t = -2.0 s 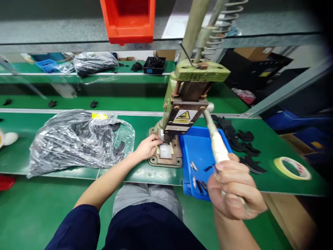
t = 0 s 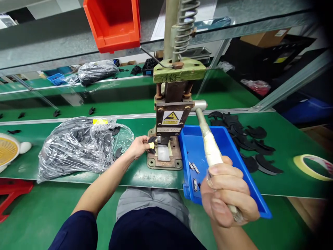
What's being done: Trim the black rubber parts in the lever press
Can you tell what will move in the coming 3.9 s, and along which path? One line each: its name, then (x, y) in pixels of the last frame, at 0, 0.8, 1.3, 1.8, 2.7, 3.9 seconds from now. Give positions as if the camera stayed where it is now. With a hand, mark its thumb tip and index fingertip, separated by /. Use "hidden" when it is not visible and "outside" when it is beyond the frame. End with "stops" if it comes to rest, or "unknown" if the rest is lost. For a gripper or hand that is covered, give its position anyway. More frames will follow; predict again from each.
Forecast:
left hand: (157, 146)/(152, 143) (158, 145)/(154, 144) (156, 147)/(156, 143) (156, 140)/(151, 140) (122, 158)/(126, 155) (116, 139)/(117, 140)

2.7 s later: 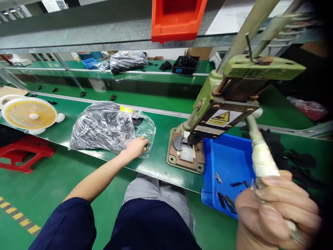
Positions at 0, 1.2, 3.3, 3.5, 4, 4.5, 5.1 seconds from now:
tape-wrapped press lever: (263, 160) (270, 160) (281, 161) (306, 161) outside outside outside
curved black rubber part: (178, 142) (178, 142) (180, 144) (180, 144) (173, 146) (172, 163) (171, 169)
curved black rubber part: hidden (139, 126) (187, 139) (185, 138) (177, 142) (178, 161) (177, 171)
left hand: (143, 147)/(147, 145) (140, 128)/(140, 129) (181, 141)/(178, 139) (186, 143)/(181, 141) (181, 147)/(175, 142) (175, 164)/(178, 156) (175, 170)/(180, 167)
right hand: (263, 201)/(265, 214) (260, 198)/(263, 209) (260, 203)/(267, 213) (305, 226)/(306, 216) (298, 156)/outside (179, 168)/(173, 173) (172, 178)/(168, 181)

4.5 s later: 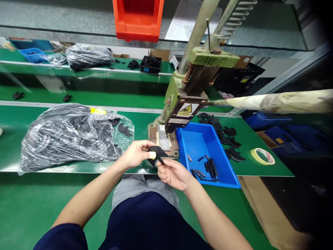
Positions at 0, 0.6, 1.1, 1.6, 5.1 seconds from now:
curved black rubber part: (155, 156) (154, 162) (157, 164) (153, 164) (96, 100)
curved black rubber part: (160, 153) (160, 163) (161, 164) (156, 166) (99, 100)
left hand: (158, 156)/(159, 149) (159, 162)/(163, 158) (146, 164)/(153, 164) (146, 166)/(152, 165) (166, 175)/(165, 169)
right hand: (162, 159)/(157, 165) (158, 170)/(154, 174) (166, 159)/(161, 156) (156, 165)/(150, 164) (170, 173)/(169, 171)

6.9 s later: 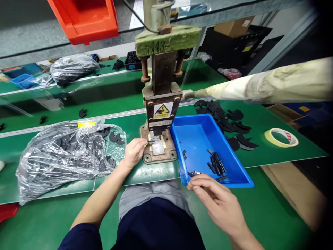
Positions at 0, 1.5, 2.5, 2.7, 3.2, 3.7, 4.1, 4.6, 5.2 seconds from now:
tape-wrapped press lever: (260, 86) (206, 134) (202, 136) (202, 136) (202, 136) (203, 137) stops
curved black rubber part: hidden hidden (113, 136) (125, 147) (129, 158) (137, 151) (152, 141) stops
left hand: (144, 145)/(148, 144) (147, 145)/(155, 142) (114, 140)/(113, 135) (125, 149)/(128, 147) (126, 157)/(126, 153) (137, 153)/(137, 150) (155, 139)/(149, 137) (152, 138)/(147, 136) (156, 139)/(149, 139)
right hand: (194, 188)/(189, 187) (216, 181)/(217, 185) unknown

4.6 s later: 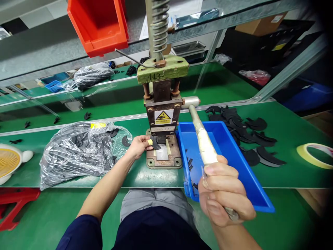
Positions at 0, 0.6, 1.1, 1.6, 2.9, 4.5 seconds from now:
left hand: (156, 142)/(152, 140) (160, 144)/(154, 143) (157, 144)/(150, 143) (155, 144)/(150, 143) (154, 145)/(152, 143) (116, 160)/(118, 157)

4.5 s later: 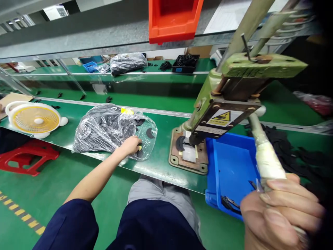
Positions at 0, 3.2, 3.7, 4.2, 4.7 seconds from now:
tape-wrapped press lever: (267, 158) (266, 159) (266, 159) (274, 159) (284, 159)
curved black rubber part: (140, 147) (187, 138) (185, 137) (187, 138) (190, 138)
left hand: (139, 146)/(141, 144) (190, 144)/(187, 138) (188, 144)/(191, 136) unknown
right hand: (268, 202)/(275, 213) (262, 206)/(267, 212) (266, 209)/(271, 215) unknown

